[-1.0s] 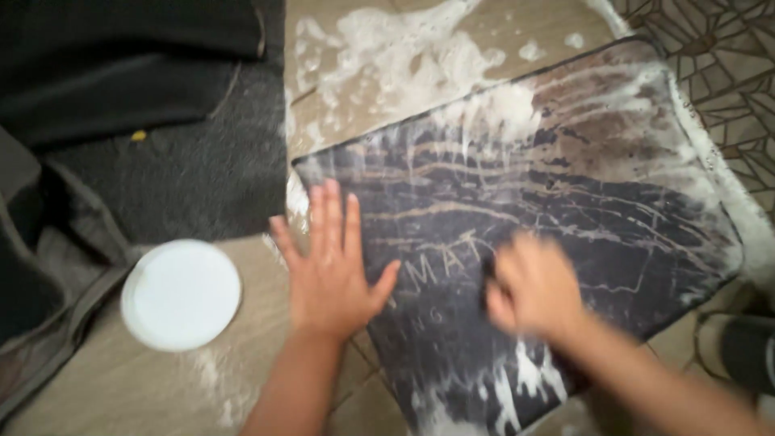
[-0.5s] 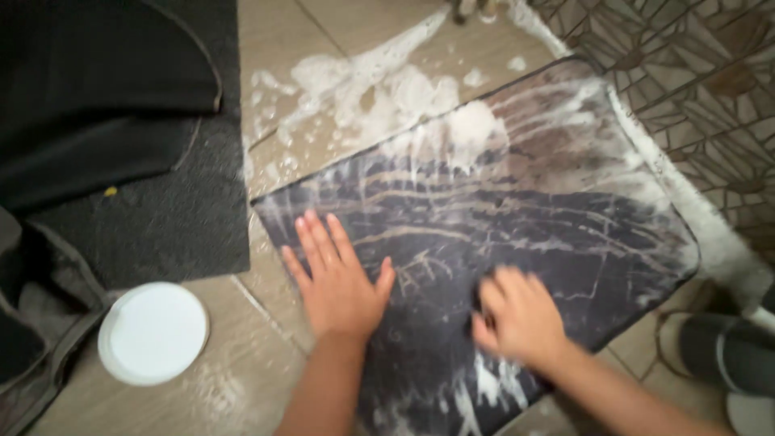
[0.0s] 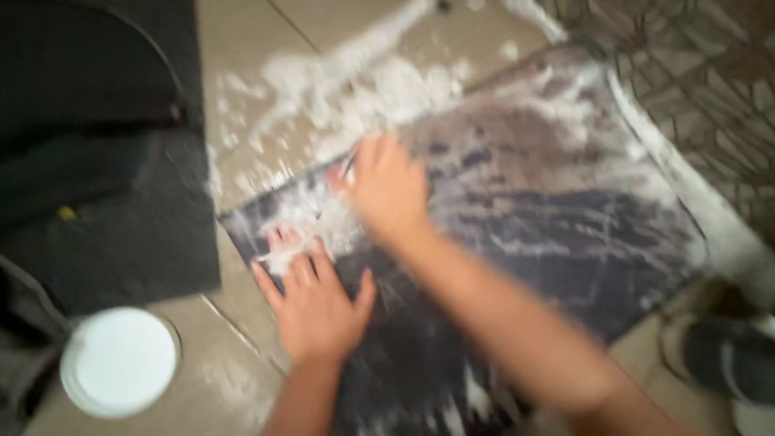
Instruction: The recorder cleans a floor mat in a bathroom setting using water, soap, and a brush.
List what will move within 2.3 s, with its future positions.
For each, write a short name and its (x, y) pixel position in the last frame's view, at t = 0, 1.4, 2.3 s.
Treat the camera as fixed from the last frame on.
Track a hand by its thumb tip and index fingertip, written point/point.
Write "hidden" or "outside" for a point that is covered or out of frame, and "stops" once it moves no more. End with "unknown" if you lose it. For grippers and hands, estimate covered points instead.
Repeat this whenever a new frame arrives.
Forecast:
dark marble-patterned floor mat: (466, 248) (466, 248) (467, 328)
small scrub brush: (357, 170) (581, 166) (592, 287)
left hand: (369, 275)/(308, 235) (367, 272)/(299, 226) outside/(364, 409)
right hand: (346, 176)/(376, 148) (551, 159)/(593, 160) (573, 303)/(604, 262)

